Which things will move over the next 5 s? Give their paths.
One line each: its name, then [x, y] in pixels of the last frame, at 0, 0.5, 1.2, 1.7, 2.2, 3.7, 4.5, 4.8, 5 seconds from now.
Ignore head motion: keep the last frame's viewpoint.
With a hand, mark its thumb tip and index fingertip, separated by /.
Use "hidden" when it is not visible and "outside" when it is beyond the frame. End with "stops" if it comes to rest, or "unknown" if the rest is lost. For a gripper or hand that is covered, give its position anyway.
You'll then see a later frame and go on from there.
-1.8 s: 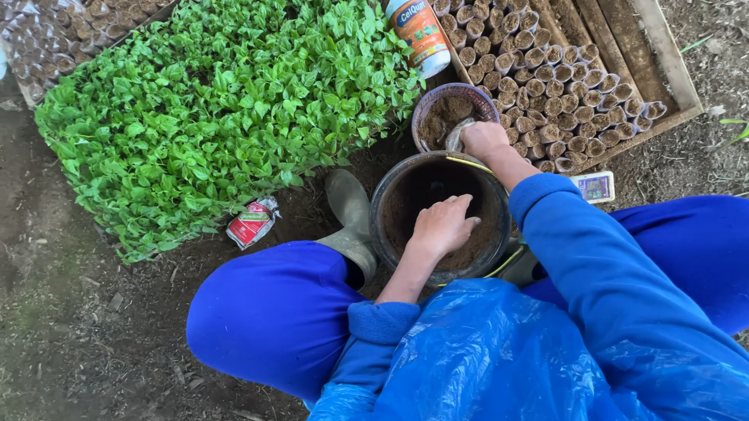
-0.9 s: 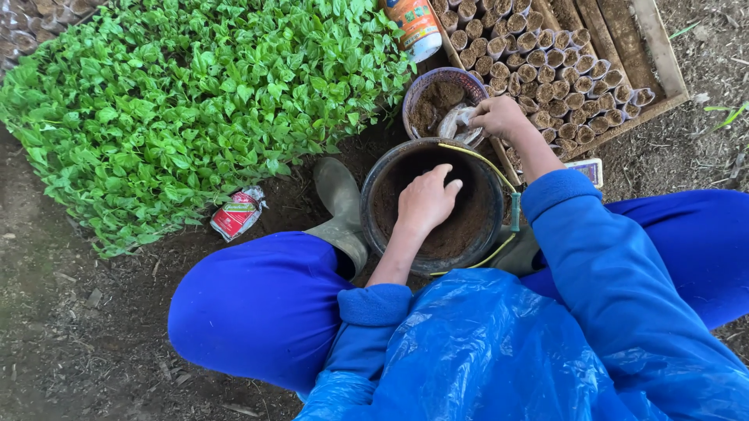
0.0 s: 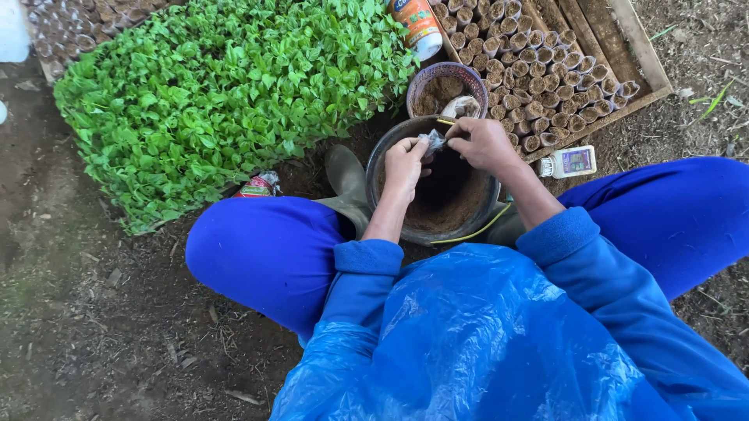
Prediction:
small clear plastic seedling bag: [432, 143] [431, 138] [427, 141] [425, 149] [423, 150] [431, 161] stops
left hand: [427, 140]/[429, 143] [428, 134]/[430, 138] [415, 126]/[421, 133] [414, 138]/[420, 145] [410, 143]/[416, 148] [421, 143]/[430, 149] stops
right hand: [452, 146]/[448, 139] [438, 152]/[439, 142] [434, 156]/[437, 148] [431, 166]/[431, 159] [445, 188]/[447, 187] [442, 158]/[444, 158] [452, 159]/[436, 149] stops

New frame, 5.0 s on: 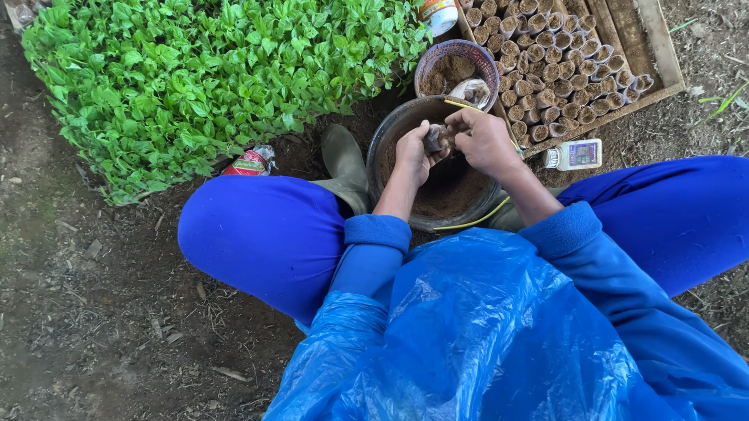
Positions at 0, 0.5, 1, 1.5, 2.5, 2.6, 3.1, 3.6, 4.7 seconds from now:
small clear plastic seedling bag: [435, 139] [435, 140] [435, 141] [437, 138] [443, 138] [445, 140] [450, 136] [451, 140] [445, 137]
left hand: [425, 119]/[430, 129] [422, 117]/[434, 125] [422, 119]/[439, 125] [418, 115]/[435, 121] [433, 113]/[450, 124] [436, 114]/[452, 125] [441, 117]/[450, 126] [446, 116]/[454, 129] [434, 112]/[445, 125]
right hand: [459, 141]/[447, 124] [442, 155]/[434, 127] [445, 134]/[439, 123] [435, 208]/[446, 200] [455, 134]/[464, 139] [454, 134]/[464, 139] [464, 134]/[467, 134] [461, 139]/[466, 138] [473, 140]/[454, 124]

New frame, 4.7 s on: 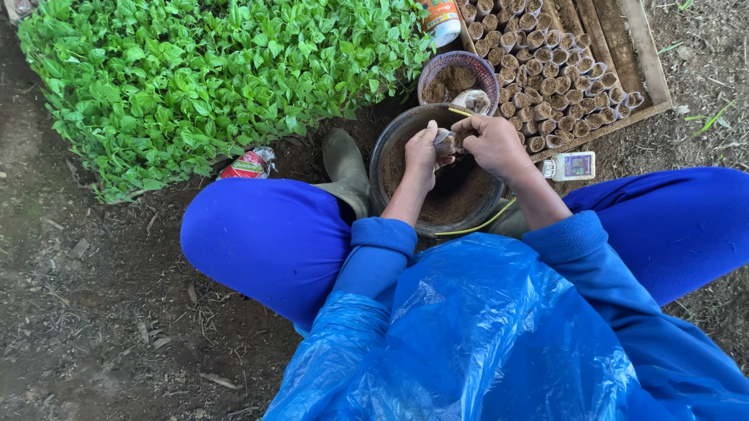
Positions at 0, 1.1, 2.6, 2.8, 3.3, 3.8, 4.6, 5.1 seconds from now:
small clear plastic seedling bag: [444, 143] [443, 139] [437, 137] [436, 134] [434, 129] [431, 127] [434, 128] [434, 134]
left hand: [432, 119]/[442, 132] [431, 117]/[443, 127] [422, 118]/[436, 125] [419, 116]/[433, 125] [416, 109]/[432, 116] [414, 109]/[428, 113] [410, 107]/[428, 117] [417, 110]/[433, 121]
right hand: [471, 146]/[454, 130] [452, 164]/[442, 151] [478, 134]/[462, 134] [443, 156]/[440, 154] [415, 206]/[421, 209] [425, 215]/[428, 211] [463, 126]/[458, 116] [463, 141]/[443, 123]

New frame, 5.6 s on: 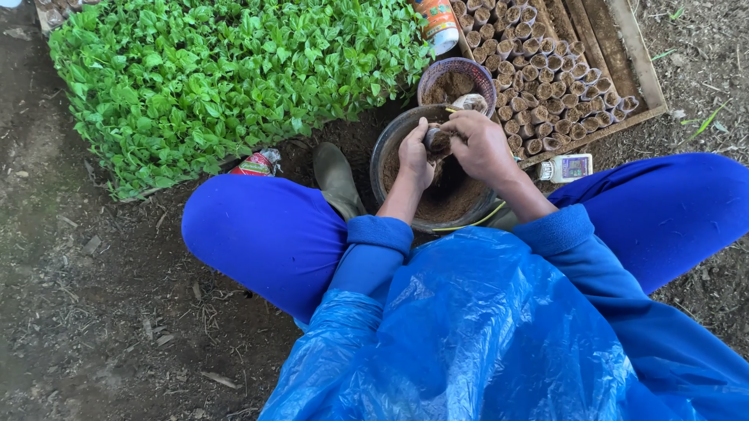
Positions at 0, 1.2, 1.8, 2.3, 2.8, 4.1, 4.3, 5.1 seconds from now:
small clear plastic seedling bag: [437, 140] [438, 135] [440, 135] [439, 139] [452, 137] [441, 132] [439, 134] [434, 138]
left hand: [421, 115]/[434, 126] [426, 112]/[441, 120] [421, 117]/[442, 122] [424, 120]/[439, 120] [428, 130]/[442, 145] [425, 117]/[443, 116] [423, 117]/[443, 115] [413, 123]/[429, 125]
right hand: [451, 139]/[441, 127] [435, 148]/[438, 140] [441, 139]/[448, 137] [441, 152]/[442, 136] [450, 144]/[452, 138] [439, 151]/[448, 125] [440, 149]/[440, 128] [426, 173]/[425, 166]

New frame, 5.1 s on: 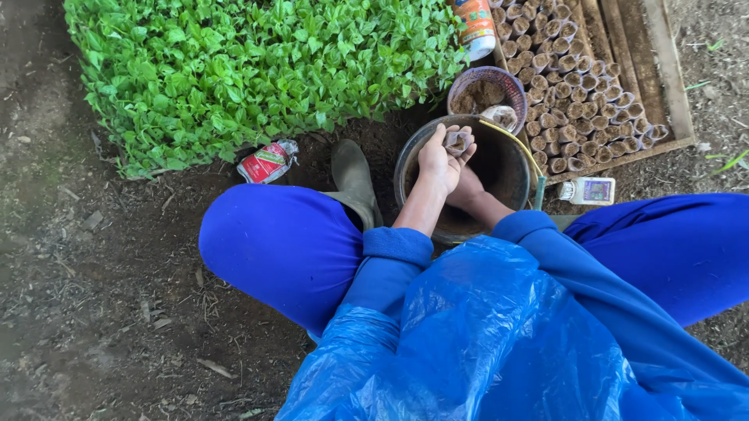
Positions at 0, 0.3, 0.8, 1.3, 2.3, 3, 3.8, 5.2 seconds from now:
small clear plastic seedling bag: [456, 141] [461, 140] [460, 143] [460, 141] [464, 144] [464, 147] [461, 148] [470, 149]
left hand: [436, 124]/[453, 127] [445, 119]/[456, 124] [442, 123]/[455, 127] [446, 122]/[458, 121] [449, 125]/[454, 122] [453, 129]/[456, 125] [450, 127]/[455, 122] [459, 125]/[477, 126]
right hand: [444, 177]/[443, 169] [439, 205]/[440, 204] [434, 211]/[439, 215] [454, 203]/[453, 201] [493, 144]/[486, 128] [490, 149]/[473, 137] [473, 163]/[467, 148] [469, 147]/[475, 133]

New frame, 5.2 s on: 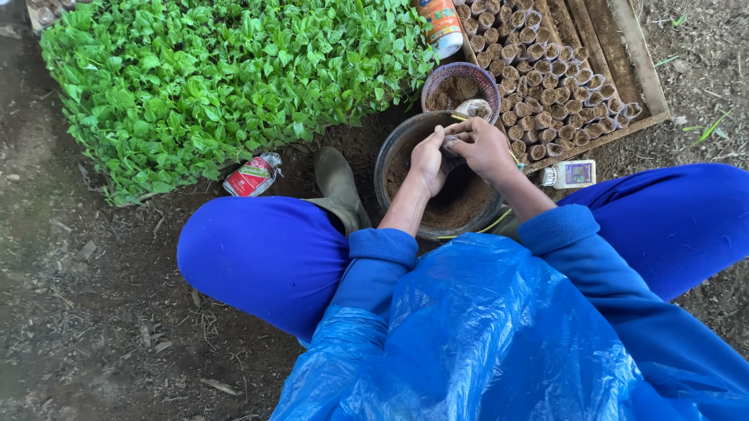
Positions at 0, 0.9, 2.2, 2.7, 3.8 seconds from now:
small clear plastic seedling bag: [451, 146] [453, 147] [431, 123] [432, 127] [440, 138]
left hand: [437, 124]/[456, 123] [438, 129]/[457, 125] [415, 112]/[425, 104] [415, 116]/[427, 109] [425, 121]/[436, 117]
right hand: [448, 145]/[453, 130] [451, 146]/[453, 131] [407, 203]/[409, 199] [422, 214]/[431, 201] [465, 145]/[458, 131]

